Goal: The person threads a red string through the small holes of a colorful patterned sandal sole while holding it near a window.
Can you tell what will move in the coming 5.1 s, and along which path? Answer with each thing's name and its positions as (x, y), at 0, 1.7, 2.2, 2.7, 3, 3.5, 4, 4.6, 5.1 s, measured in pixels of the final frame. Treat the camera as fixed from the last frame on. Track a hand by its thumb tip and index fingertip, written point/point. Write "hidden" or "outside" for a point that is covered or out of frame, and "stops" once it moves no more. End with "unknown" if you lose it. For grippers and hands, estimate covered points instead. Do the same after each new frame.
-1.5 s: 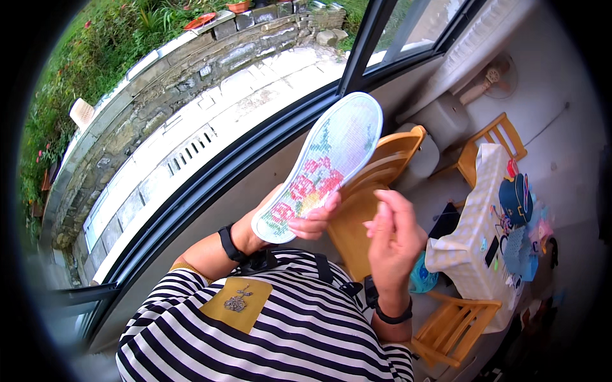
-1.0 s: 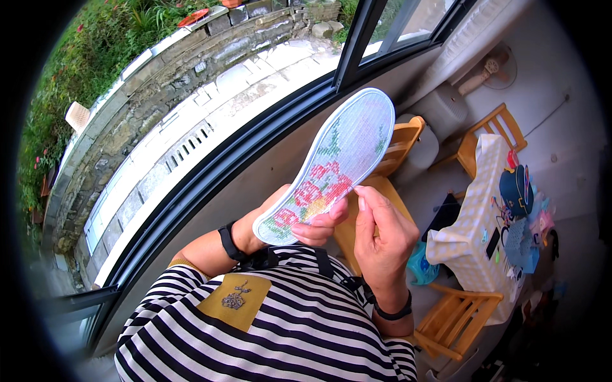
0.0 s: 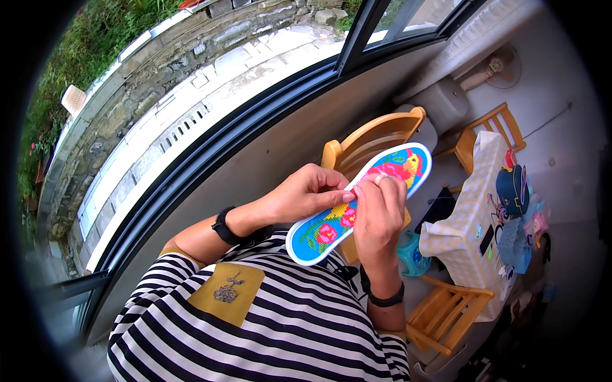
colorful embroidered insole: (358, 201) (321, 236) (314, 245) (311, 180) (256, 133) (326, 175) (342, 188) (355, 183) (376, 196)
red thread: hidden (402, 230) (402, 240) (403, 217) (347, 186) hidden hidden hidden (364, 215)
left hand: (353, 194)/(352, 203) (323, 241)/(343, 227) (331, 239)/(338, 237) (304, 180)/(299, 177) (249, 139)/(242, 144) (312, 175)/(313, 185) (332, 192)/(336, 202) (336, 195)/(338, 192) (337, 213)/(347, 201)
right hand: (361, 191)/(363, 184) (500, 224)/(498, 218) (508, 235)/(506, 228) (525, 268)/(526, 261) (521, 316)/(524, 313) (470, 225)/(472, 214) (357, 206)/(354, 187) (358, 201)/(358, 185) (403, 195)/(404, 190)

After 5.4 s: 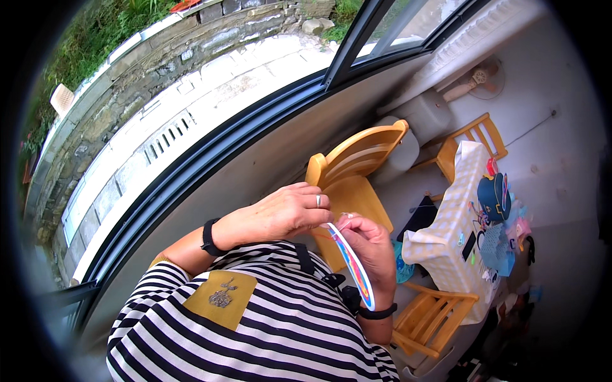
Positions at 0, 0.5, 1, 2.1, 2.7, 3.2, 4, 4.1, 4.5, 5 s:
colorful embroidered insole: (346, 253) (348, 252) (351, 268) (265, 126) (260, 143) (322, 169) (336, 180) (344, 192) (349, 200) (329, 162)
red thread: (347, 236) (338, 250) (329, 263) (307, 177) (376, 232) hidden hidden hidden hidden (342, 180)
sewing needle: hidden hidden hidden hidden hidden (347, 188) hidden hidden hidden (330, 125)
left hand: (319, 230)/(330, 221) (315, 233)/(322, 228) (325, 246)/(326, 245) (241, 135)/(248, 137) (251, 136)/(270, 147) (317, 182)/(330, 206) (327, 185)/(332, 202) (330, 187)/(339, 200) (334, 191)/(343, 204) (335, 138)/(359, 145)
right hand: (342, 232)/(339, 232) (355, 220)/(348, 224) (378, 219)/(375, 223) (437, 245)/(436, 241) (453, 230)/(451, 223) (356, 205)/(360, 188) (358, 202)/(356, 195) (358, 204)/(354, 198) (359, 199)/(360, 178) (352, 202)/(357, 180)

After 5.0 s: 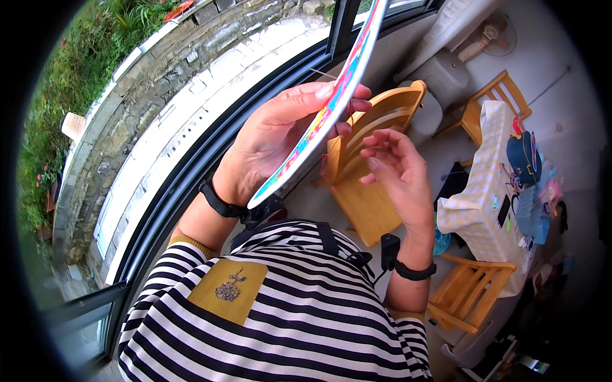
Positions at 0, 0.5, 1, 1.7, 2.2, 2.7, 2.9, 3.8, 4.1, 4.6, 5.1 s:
colorful embroidered insole: (330, 112) (338, 89) (263, 57) (243, 59) (243, 62) (228, 53) (223, 51) (377, 151) (386, 155) (391, 156) (390, 158)
red thread: (348, 129) (346, 126) (339, 141) (367, 140) (371, 135) (356, 150) (355, 167) (399, 199) (397, 196) (405, 191) (407, 186)
sewing needle: (323, 74) (336, 45) hidden hidden hidden hidden hidden hidden hidden (378, 143) (377, 144)
left hand: (330, 84)/(361, 91) (333, 59)/(367, 65) (260, 48)/(286, 42) (243, 56)/(256, 52) (241, 57)/(258, 54) (227, 47)/(245, 49) (222, 45)/(241, 46) (366, 137)/(393, 141) (374, 147)/(394, 157) (378, 147)/(400, 163) (378, 149)/(401, 161)
right hand: (370, 160)/(373, 136) (342, 163)/(347, 152) (394, 165)/(394, 166) (455, 207)/(459, 156) (440, 193)/(467, 145) (439, 189)/(461, 139) (435, 195)/(456, 141) (428, 188)/(443, 132) (432, 184)/(443, 130) (424, 179)/(424, 133) (417, 182)/(424, 137)

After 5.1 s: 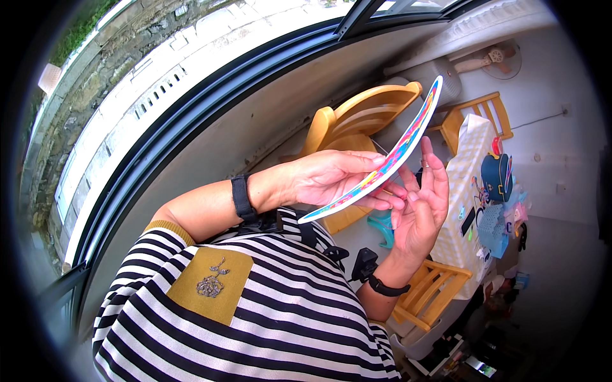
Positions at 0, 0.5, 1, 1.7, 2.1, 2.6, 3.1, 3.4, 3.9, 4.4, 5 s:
colorful embroidered insole: (390, 165) (386, 161) (386, 162) (383, 156) (385, 155) (389, 161) (389, 159) (391, 151) (395, 157) (388, 150) (361, 106)
red thread: (402, 198) (402, 191) (406, 182) (402, 184) (395, 190) (392, 192) (403, 193) (395, 194) (404, 188) (387, 182) (380, 174)
sewing needle: (380, 147) (376, 143) (376, 144) (372, 139) (373, 138) (374, 140) (375, 139) (376, 132) (382, 135) (377, 129) (348, 84)
left hand: (380, 154)/(400, 170) (373, 150)/(387, 166) (372, 153)/(382, 169) (369, 149)/(382, 165) (371, 147)/(385, 163) (373, 147)/(394, 161) (377, 144)/(399, 164) (376, 139)/(394, 157) (381, 143)/(394, 156) (374, 140)/(386, 153) (350, 91)/(367, 109)
right hand: (413, 196)/(429, 152) (420, 188)/(433, 162) (427, 190)/(436, 170) (395, 195)/(432, 167) (387, 200)/(407, 185) (390, 191)/(399, 183) (418, 191)/(413, 183) (418, 191)/(414, 183) (418, 194)/(415, 190) (419, 205)/(421, 199) (414, 227)/(419, 219)

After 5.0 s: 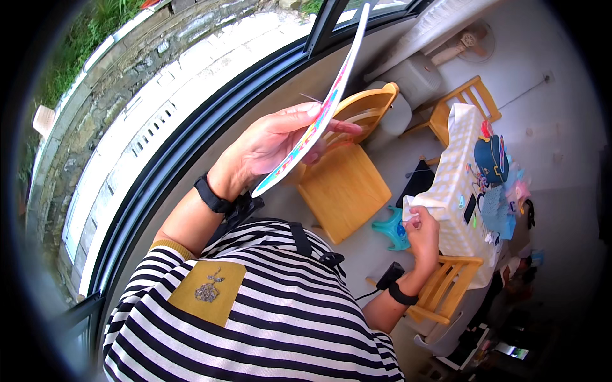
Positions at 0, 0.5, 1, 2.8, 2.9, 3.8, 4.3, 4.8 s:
colorful embroidered insole: (325, 115) (359, 149) (352, 150) (366, 179) (367, 179) (334, 116) (183, 59) (341, 128)
red thread: (368, 177) (361, 179) (348, 184) hidden hidden (379, 162) (286, 138) (367, 174)
left hand: (314, 103)/(331, 117) (348, 139)/(367, 152) (342, 141)/(355, 154) (362, 175)/(357, 179) (363, 175)/(356, 179) (306, 118)/(301, 118) (170, 66)/(173, 74) (320, 125)/(320, 140)
right hand: (410, 221)/(413, 213) (366, 175)/(370, 160) (358, 186)/(355, 175) (374, 174)/(375, 169) (378, 176)/(380, 172) (471, 209)/(464, 205) (489, 253)/(486, 250) (419, 190)/(417, 184)

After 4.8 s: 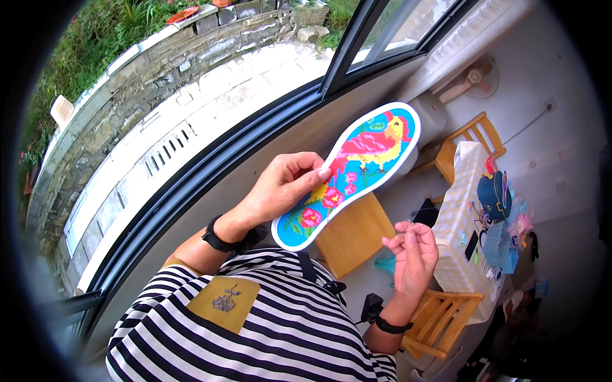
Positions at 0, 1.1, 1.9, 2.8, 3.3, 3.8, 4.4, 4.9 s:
colorful embroidered insole: (346, 174) (264, 130) (342, 203) (370, 197) (377, 238) (355, 253) (158, 92) (294, 142)
red thread: (368, 215) (314, 157) hidden (338, 237) (328, 231) (307, 236) (300, 172) hidden
sewing needle: hidden hidden (344, 203) (356, 211) hidden hidden hidden hidden
left hand: (329, 171)/(328, 183) (248, 125)/(253, 136) (332, 199)/(333, 210) (340, 215)/(342, 209) (342, 218)/(347, 212) (332, 225)/(336, 217) (159, 104)/(168, 102) (292, 140)/(304, 158)
right hand: (415, 230)/(413, 225) (468, 314)/(467, 313) (353, 219)/(352, 203) (359, 221)/(359, 209) (399, 215)/(391, 214) (351, 216)/(345, 222) (472, 258)/(471, 254) (432, 225)/(432, 215)

